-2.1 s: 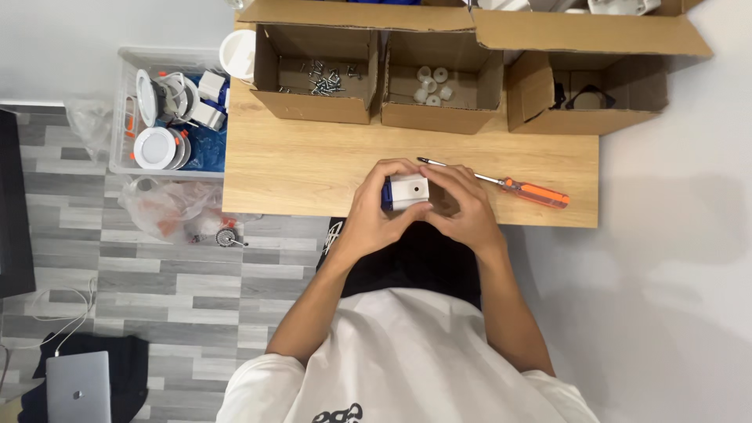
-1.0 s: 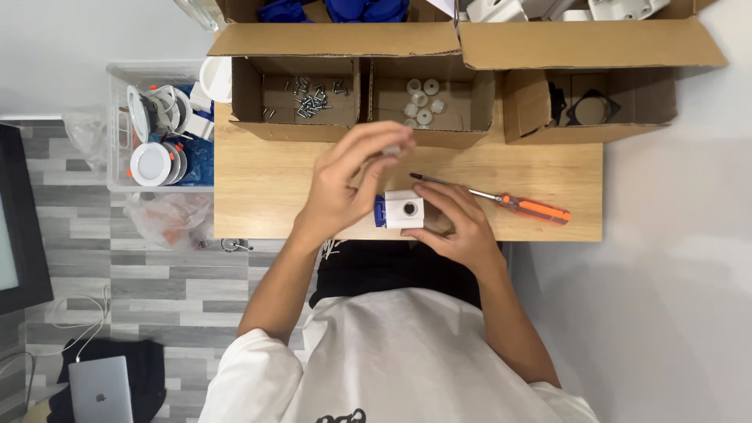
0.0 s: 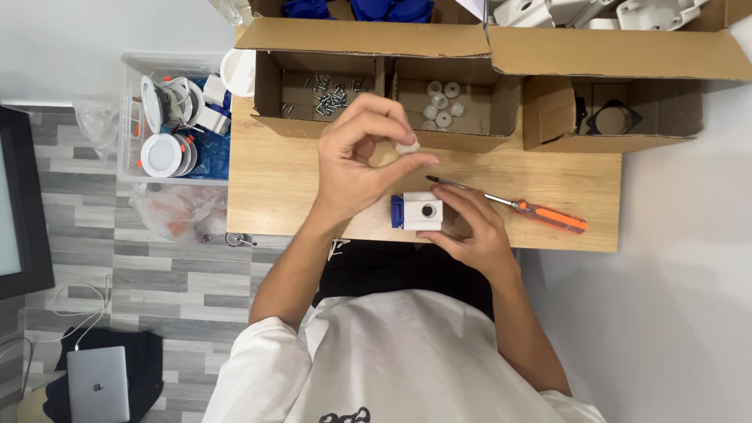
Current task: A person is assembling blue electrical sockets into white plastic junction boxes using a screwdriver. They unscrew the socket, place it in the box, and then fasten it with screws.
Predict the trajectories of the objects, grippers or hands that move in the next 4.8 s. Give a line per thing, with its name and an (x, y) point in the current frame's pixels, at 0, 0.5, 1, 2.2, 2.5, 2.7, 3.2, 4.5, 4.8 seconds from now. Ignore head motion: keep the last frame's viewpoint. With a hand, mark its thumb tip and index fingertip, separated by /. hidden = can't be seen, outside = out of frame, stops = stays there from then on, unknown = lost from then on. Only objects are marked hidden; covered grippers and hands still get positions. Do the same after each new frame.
white junction box with blue socket: (417, 211) (420, 212) (421, 219) (410, 184) stops
white plastic grommet: (407, 146) (428, 100) stops
orange-handled screwdriver: (517, 206) (517, 206) (515, 205) (526, 228) (526, 229) stops
left hand: (432, 159)/(414, 138) (440, 118)/(430, 104) (403, 224)/(438, 229) (431, 204)/(406, 168) (431, 205)/(407, 167) (431, 206)/(408, 169) (430, 212)/(408, 172) stops
right hand: (420, 231)/(436, 190) (420, 236)/(444, 190) (534, 223)/(559, 200) (577, 238)/(580, 234) (583, 238)/(577, 235) (588, 233)/(568, 239) (560, 242)/(560, 235) (564, 229)/(545, 240) (554, 244)/(560, 235)

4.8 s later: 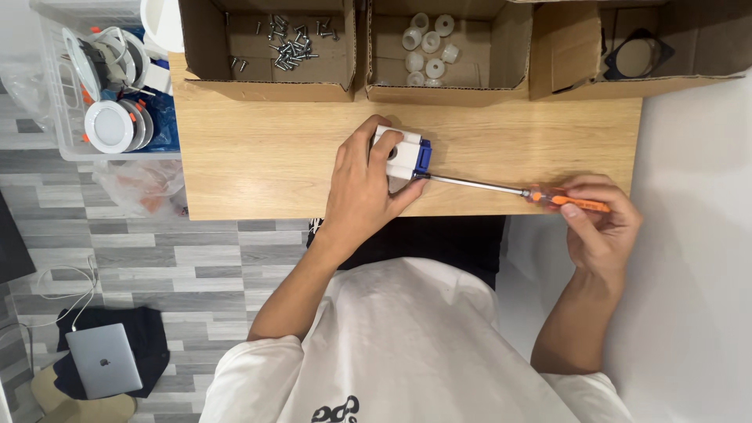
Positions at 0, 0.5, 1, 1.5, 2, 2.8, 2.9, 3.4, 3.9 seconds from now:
orange-handled screwdriver: (528, 193) (527, 196) (529, 193) (531, 193) (530, 194) (531, 203) (532, 202) (529, 206) (540, 210)
right hand: (565, 206)/(573, 195) (577, 194)/(566, 197) (564, 210)/(564, 182) (559, 215)/(581, 202) (565, 206)/(570, 194) (569, 220)/(577, 210) (565, 227)/(583, 215) (559, 224)/(569, 213) (565, 232)/(583, 238)

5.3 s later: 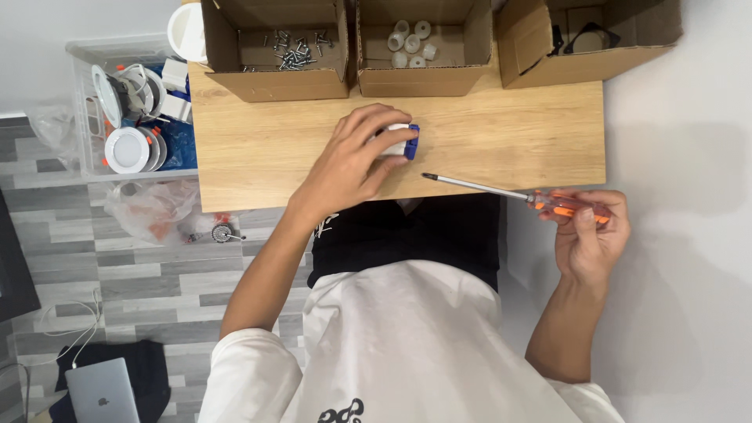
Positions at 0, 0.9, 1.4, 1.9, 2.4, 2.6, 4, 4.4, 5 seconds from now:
white junction box with blue socket: (397, 141) (397, 145) (400, 158) (396, 157) (397, 157) (397, 156) (396, 149) stops
orange-handled screwdriver: (531, 199) (520, 187) (524, 194) (521, 191) stops
small metal screw: hidden (416, 174) (418, 186) (416, 182) (414, 175) (414, 177) (413, 191) stops
left hand: (404, 157)/(414, 134) (420, 195)/(415, 124) (422, 181)/(414, 140) (420, 179)/(415, 144) (419, 177)/(419, 149) (418, 177)/(418, 150) (416, 166)/(420, 146) stops
right hand: (584, 207)/(582, 199) (574, 188)/(572, 186) (575, 196)/(576, 192) (576, 186)/(569, 189) (554, 181)/(551, 197) (551, 190)/(549, 180) (557, 172)/(548, 172) (548, 195)/(561, 176) (545, 199)/(558, 199)

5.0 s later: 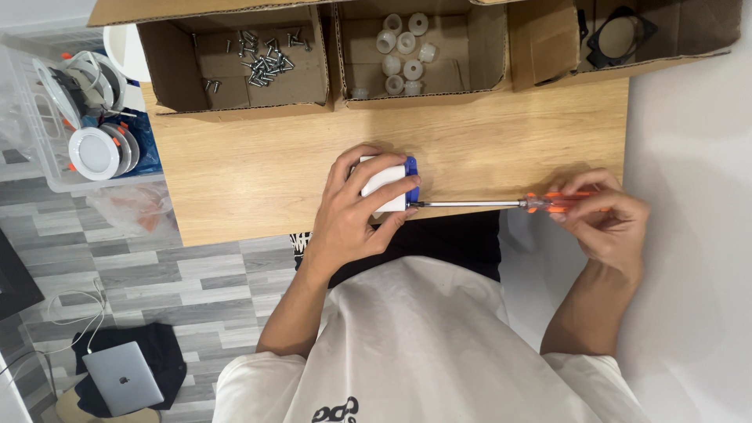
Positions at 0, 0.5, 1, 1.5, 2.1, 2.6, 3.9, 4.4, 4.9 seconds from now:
right hand: (554, 217)/(569, 220) (559, 215)/(566, 203) (564, 204)/(561, 193) (567, 195)/(553, 194) (578, 197)/(557, 200) (574, 200)/(561, 185) (571, 205)/(559, 189) (554, 221)/(575, 201) (555, 220)/(575, 211)

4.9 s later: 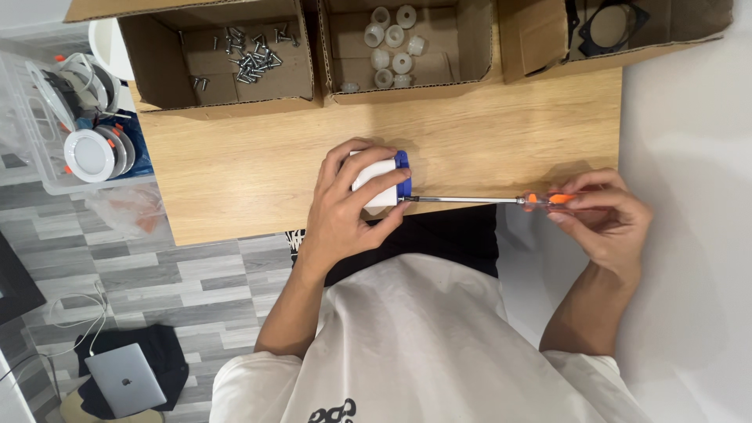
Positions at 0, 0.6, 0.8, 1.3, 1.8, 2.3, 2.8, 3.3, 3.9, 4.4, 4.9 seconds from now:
orange-handled screwdriver: (522, 200) (523, 205) (520, 203) (526, 205) (533, 206) (539, 204) (539, 203) (525, 208) (521, 207) (517, 214) (517, 206)
small metal screw: (404, 199) (405, 200) (404, 200) (406, 201) (420, 207) hidden hidden hidden hidden hidden hidden
left hand: (408, 194)/(408, 173) (407, 195)/(407, 174) (404, 195)/(406, 173) (404, 197)/(407, 176) (415, 209)/(419, 212) (299, 71)/(285, 50) (398, 204)/(399, 168) (398, 212)/(390, 175) (412, 211)/(401, 182) stops
right hand: (551, 214)/(570, 205) (555, 220)/(573, 209) (555, 224)/(563, 186) (553, 223)/(572, 223) (559, 225)/(580, 224) (568, 223)/(590, 223) (593, 217)/(600, 196) (582, 212)/(588, 199) (579, 216)/(586, 200) (585, 204)/(554, 215) (553, 218)/(564, 201)

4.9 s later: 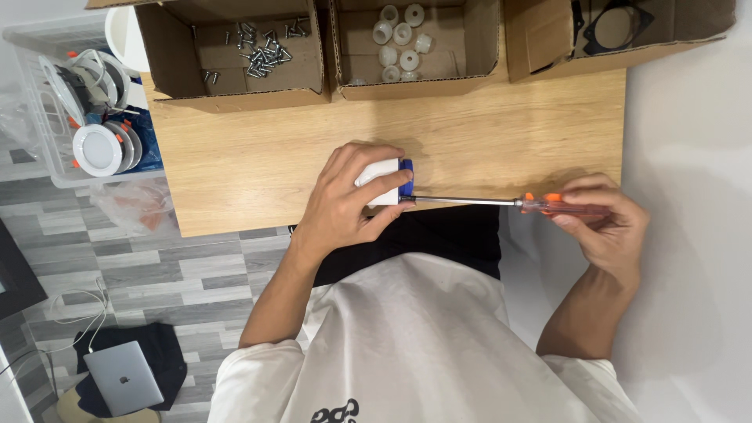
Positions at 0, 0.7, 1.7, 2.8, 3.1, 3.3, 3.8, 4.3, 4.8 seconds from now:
orange-handled screwdriver: (521, 203) (520, 203) (517, 203) (516, 195) (518, 190) (512, 192) (516, 188) stops
right hand: (557, 216)/(567, 198) (553, 215)/(565, 201) (560, 208)/(555, 191) (560, 189)/(553, 186) (553, 206)/(570, 189) (564, 197)/(546, 181) (552, 204)/(569, 167) (555, 201)/(569, 178) (562, 194)/(571, 170)

